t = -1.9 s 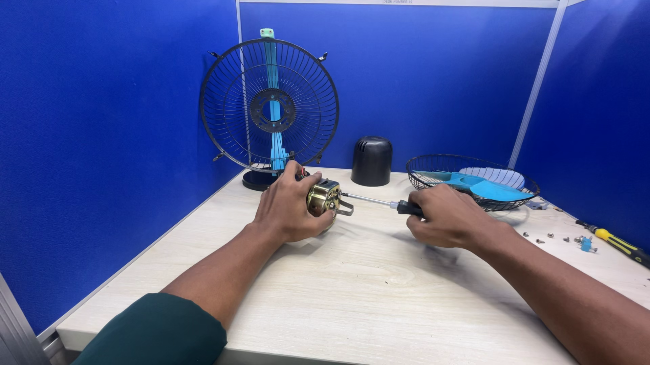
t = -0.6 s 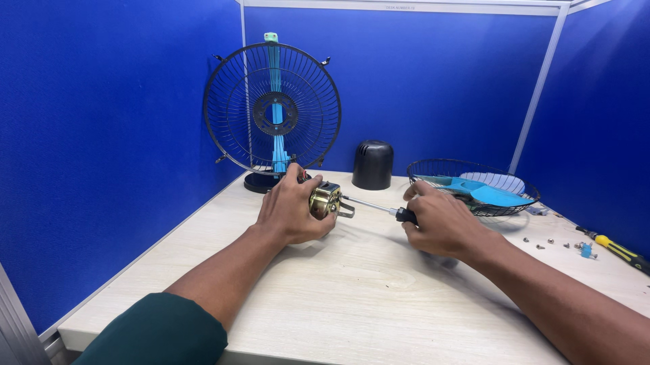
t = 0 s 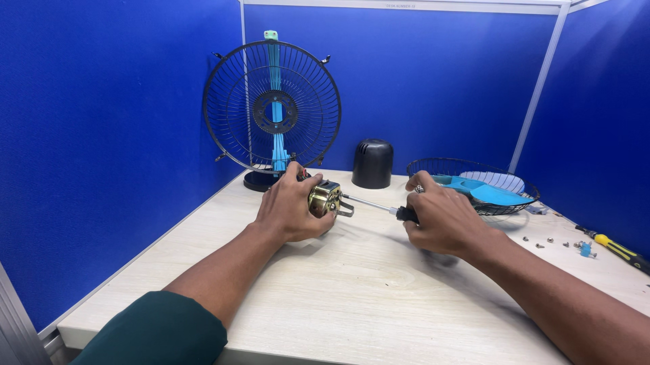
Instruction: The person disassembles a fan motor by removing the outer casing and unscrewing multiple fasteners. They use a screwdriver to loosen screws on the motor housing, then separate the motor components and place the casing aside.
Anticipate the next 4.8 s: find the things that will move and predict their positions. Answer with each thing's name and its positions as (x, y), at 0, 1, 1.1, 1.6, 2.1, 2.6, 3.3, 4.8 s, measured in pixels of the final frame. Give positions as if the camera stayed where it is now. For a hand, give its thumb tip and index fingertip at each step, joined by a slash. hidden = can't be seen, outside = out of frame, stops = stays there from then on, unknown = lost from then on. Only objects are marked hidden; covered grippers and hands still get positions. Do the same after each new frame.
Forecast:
right hand: (411, 225)/(417, 217) (415, 221)/(422, 215) (412, 224)/(420, 213) (412, 220)/(418, 209) (408, 225)/(416, 210) (416, 228)/(421, 220) (396, 232)/(407, 231) (381, 204)/(385, 205)

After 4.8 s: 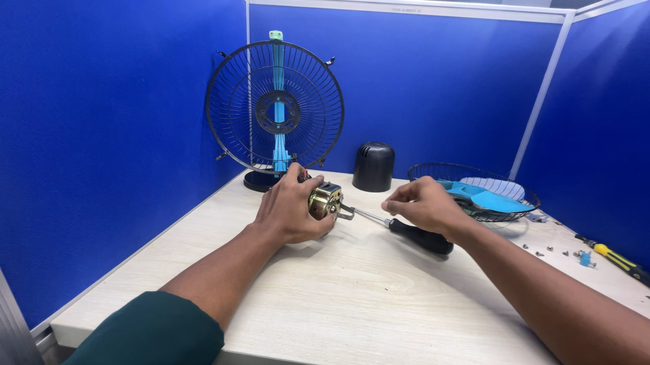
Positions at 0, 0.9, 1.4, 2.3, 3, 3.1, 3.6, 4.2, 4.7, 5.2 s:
brass-colored fan motor: (324, 201) (321, 201) (333, 211) (333, 211) (330, 208) (326, 208) (324, 207) (319, 209) (325, 204) (323, 198)
black-handled screwdriver: (400, 228) (400, 228) (400, 228) (400, 228) (400, 228) (400, 228) (403, 226) (410, 231) (411, 227) (424, 199)
small metal bracket: (346, 212) (345, 213) (356, 219) (447, 219) (516, 240) (523, 239) stops
left hand: (329, 221)/(315, 180) (327, 221)/(312, 180) (336, 224)/(331, 185) (319, 187)/(316, 175) (300, 177)/(299, 192) (292, 178)/(293, 195) (305, 212)/(317, 184) (306, 215)/(312, 192) (343, 208)/(306, 194) (348, 209)/(313, 193)
right hand: (383, 206)/(387, 208) (536, 246)/(544, 242) (399, 232)/(398, 215) (455, 224)/(459, 222) (524, 242)/(529, 236) (512, 229)/(522, 226) (414, 241)/(419, 223) (426, 250)/(422, 234) (426, 245)/(423, 231) (447, 214)/(435, 210)

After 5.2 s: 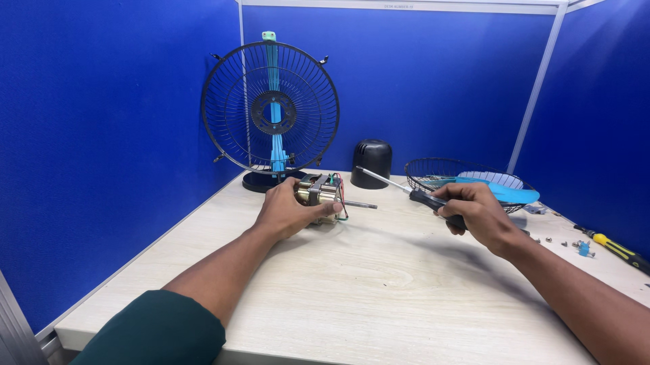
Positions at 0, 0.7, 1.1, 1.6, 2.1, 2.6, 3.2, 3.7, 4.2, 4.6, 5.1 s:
brass-colored fan motor: (318, 198) (319, 198) (321, 199) (322, 200) (329, 204) (331, 207) stops
black-handled screwdriver: (418, 197) (397, 212) (396, 214) (398, 207) (405, 208) (409, 210) (410, 208) stops
left hand: (343, 209)/(308, 193) (343, 211)/(322, 214) (343, 211)/(317, 219) (348, 213)/(312, 217) (350, 217)/(321, 225) (328, 198)/(326, 172) stops
right hand: (442, 211)/(430, 207) (419, 228)/(408, 218) (417, 232)/(406, 220) (418, 206)/(417, 228) (425, 209)/(419, 220) (431, 204)/(434, 230) (424, 211)/(421, 214) (433, 222)/(431, 213) (428, 225)/(430, 213) (421, 229)/(431, 215) (427, 223)/(429, 211)

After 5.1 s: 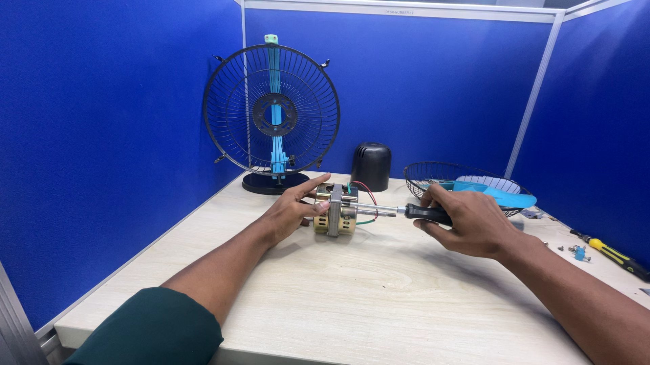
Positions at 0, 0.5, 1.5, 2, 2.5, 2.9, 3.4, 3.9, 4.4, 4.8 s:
black-handled screwdriver: (414, 211) (414, 211) (413, 209) (413, 209) (413, 211) (413, 207) (414, 213) (413, 214) (419, 213) (428, 211)
left hand: (330, 203)/(326, 173) (329, 204)/(326, 173) (328, 204)/(326, 174) (329, 208)/(326, 201) stops

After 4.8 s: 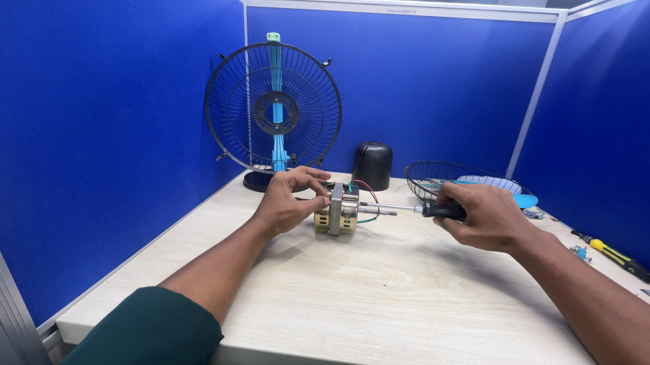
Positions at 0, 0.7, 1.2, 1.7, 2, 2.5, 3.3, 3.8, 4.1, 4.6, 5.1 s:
black-handled screwdriver: (430, 210) (430, 207) (420, 209) (415, 210) (425, 203) (425, 221) hidden hidden (422, 230) stops
left hand: (327, 201)/(325, 202) (343, 198)/(343, 191) (349, 216)/(355, 199) (352, 212)/(350, 209) (353, 213)/(352, 210) (370, 235)/(370, 231) (390, 233)/(388, 227) stops
right hand: (441, 221)/(443, 208) (438, 221)/(442, 212) (426, 223)/(430, 213) (422, 224)/(427, 215) (429, 217)/(437, 210) (427, 228)/(436, 226) (400, 226)/(395, 230) (398, 228)/(394, 235) (429, 212)/(431, 219) (529, 227)/(535, 232) (537, 247)/(541, 246)

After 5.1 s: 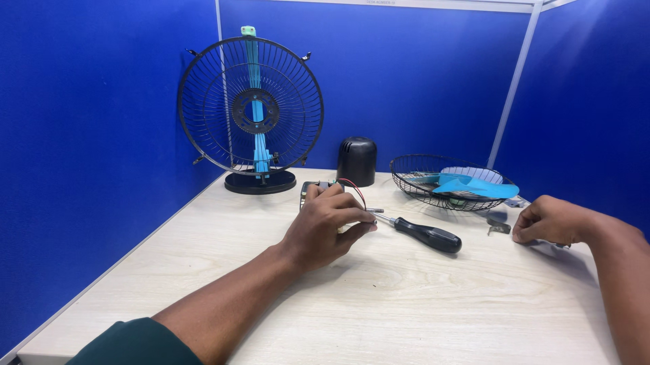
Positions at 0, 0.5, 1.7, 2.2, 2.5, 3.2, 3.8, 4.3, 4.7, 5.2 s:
brass-colored fan motor: (318, 200) (318, 200) (327, 209) (330, 209) (329, 207) (330, 208) (326, 206) stops
long motor housing bolt: hidden (380, 225) (366, 210) (427, 221) (458, 227) (521, 238) hidden hidden hidden hidden
left hand: (374, 229)/(369, 226) (377, 229)/(377, 228) (345, 212)/(348, 206) (344, 220)/(349, 211) (341, 227)/(338, 180) (336, 237)/(325, 184) (346, 243)/(311, 169) (337, 235)/(304, 160) (339, 230)/(310, 180) (318, 222)/(308, 171)
right hand: (516, 237)/(520, 236) (420, 213)/(420, 211) (375, 215)/(376, 213) (446, 183)/(448, 182) (499, 205)/(498, 207) (530, 241)/(532, 237) (449, 214)/(457, 216) (414, 246)/(424, 229) (410, 248)/(416, 229) (411, 248)/(416, 230)

